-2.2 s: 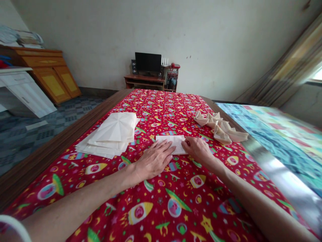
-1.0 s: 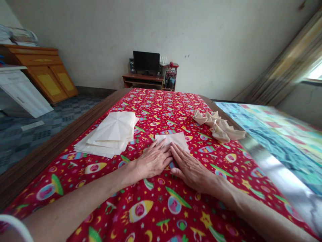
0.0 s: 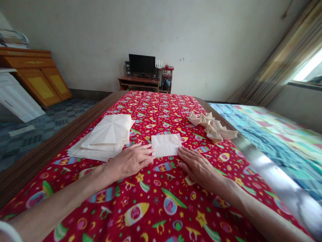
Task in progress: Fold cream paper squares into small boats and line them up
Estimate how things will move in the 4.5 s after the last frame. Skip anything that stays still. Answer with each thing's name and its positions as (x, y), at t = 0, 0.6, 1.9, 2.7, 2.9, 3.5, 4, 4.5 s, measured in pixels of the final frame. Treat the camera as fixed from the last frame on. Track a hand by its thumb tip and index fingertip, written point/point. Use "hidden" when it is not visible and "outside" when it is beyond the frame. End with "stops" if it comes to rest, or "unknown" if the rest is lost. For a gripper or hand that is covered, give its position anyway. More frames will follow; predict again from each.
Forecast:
cream paper sheet: (167, 145) (169, 144) (169, 154) (168, 144) stops
left hand: (152, 160)/(156, 158) (166, 161)/(167, 144) (158, 159)/(165, 159) (160, 145)/(154, 152) (160, 145)/(154, 152) (165, 151)/(174, 149) (170, 160)/(176, 150) (162, 161)/(169, 150)
right hand: (181, 166)/(177, 152) (169, 158)/(166, 156) (181, 157)/(176, 156) (178, 146)/(181, 153) (177, 146)/(181, 151) (177, 146)/(181, 150) (177, 148)/(175, 145) (175, 169)/(172, 151)

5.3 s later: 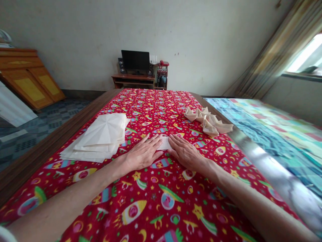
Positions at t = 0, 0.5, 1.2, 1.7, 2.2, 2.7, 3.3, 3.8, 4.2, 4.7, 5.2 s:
left hand: (162, 153)/(164, 141) (157, 159)/(163, 149) (153, 154)/(158, 151) (154, 154)/(159, 152) (153, 150)/(160, 135) (162, 156)/(162, 158) (159, 152)/(154, 157) (159, 151)/(154, 156) (158, 151)/(155, 155) (158, 152)/(160, 145) (162, 161)/(171, 154)
right hand: (169, 151)/(169, 139) (170, 159)/(165, 149) (173, 145)/(176, 138) (173, 148)/(173, 149) (174, 150)/(173, 152) (174, 158)/(173, 159) (177, 163)/(171, 160) (176, 163)/(173, 162) (176, 162)/(173, 161) (176, 161)/(173, 161) (176, 160)/(175, 163)

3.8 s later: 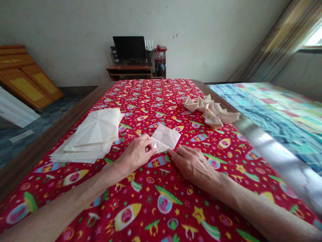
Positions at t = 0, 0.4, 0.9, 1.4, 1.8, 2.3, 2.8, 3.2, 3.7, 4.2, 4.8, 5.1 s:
left hand: (155, 148)/(150, 153) (155, 147)/(151, 152) (154, 148)/(156, 141) (158, 158)/(168, 150) (154, 150)/(158, 141) (155, 146)/(158, 139) (155, 147)/(158, 142) (156, 147)/(159, 142) (149, 157)/(168, 149) (139, 162)/(158, 155) (148, 159)/(162, 152) (156, 155)/(163, 151)
right hand: (174, 159)/(171, 158) (174, 158)/(172, 157) (174, 157)/(171, 157) (175, 157)/(173, 159) (174, 157)/(174, 160) (172, 156)/(168, 152) (173, 157)/(168, 153) (172, 156)/(168, 153) (172, 156)/(172, 156) (173, 156)/(172, 156) (171, 156)/(171, 156) (180, 145)/(174, 140)

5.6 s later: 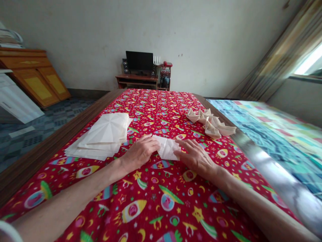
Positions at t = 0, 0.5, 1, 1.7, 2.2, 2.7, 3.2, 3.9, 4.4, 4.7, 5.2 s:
left hand: (155, 149)/(162, 149) (150, 162)/(162, 155) (151, 162)/(163, 156) (152, 165)/(165, 159) (152, 164)/(166, 158) (152, 165)/(166, 159) (149, 159)/(161, 162) (163, 149)/(167, 138) (161, 150)/(169, 138) (161, 150)/(169, 140) (162, 148)/(166, 140)
right hand: (179, 155)/(175, 153) (172, 162)/(170, 165) (170, 151)/(174, 155) (170, 150)/(173, 154) (168, 175)/(160, 162) (177, 170)/(168, 161) (179, 164)/(176, 163) (175, 156)/(180, 153) (176, 155)/(183, 154) (176, 155)/(182, 153) (176, 155)/(181, 152)

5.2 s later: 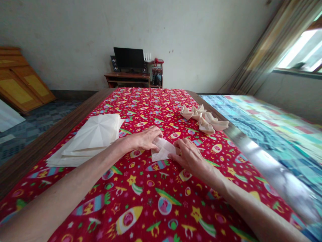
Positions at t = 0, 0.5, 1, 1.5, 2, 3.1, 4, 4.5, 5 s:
left hand: (157, 148)/(161, 140) (156, 148)/(162, 141) (157, 144)/(156, 144) (160, 148)/(156, 147) (150, 149)/(152, 153) (168, 168)/(172, 153) (158, 150)/(155, 139) (155, 151)/(155, 149) (157, 141)/(155, 144)
right hand: (172, 155)/(176, 151) (172, 155)/(173, 149) (174, 150)/(179, 153) (173, 146)/(175, 147) (179, 147)/(176, 149) (176, 171)/(169, 151) (171, 149)/(171, 139) (172, 149)/(170, 135) (175, 141)/(175, 143)

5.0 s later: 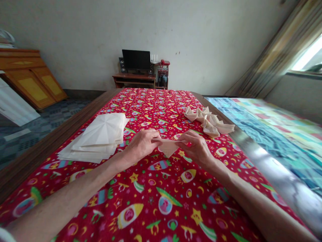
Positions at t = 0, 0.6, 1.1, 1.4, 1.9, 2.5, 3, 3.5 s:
left hand: (160, 141)/(158, 144) (155, 151)/(156, 153) (157, 145)/(152, 150) (155, 144)/(150, 149) (157, 145)/(162, 139) (173, 164)/(173, 150) (171, 167)/(172, 148) (155, 164)/(159, 151)
right hand: (178, 141)/(178, 144) (178, 150)/(177, 153) (179, 146)/(181, 151) (179, 144)/(183, 151) (179, 145)/(183, 151) (183, 145)/(188, 151) (172, 164)/(169, 148) (178, 164)/(175, 149)

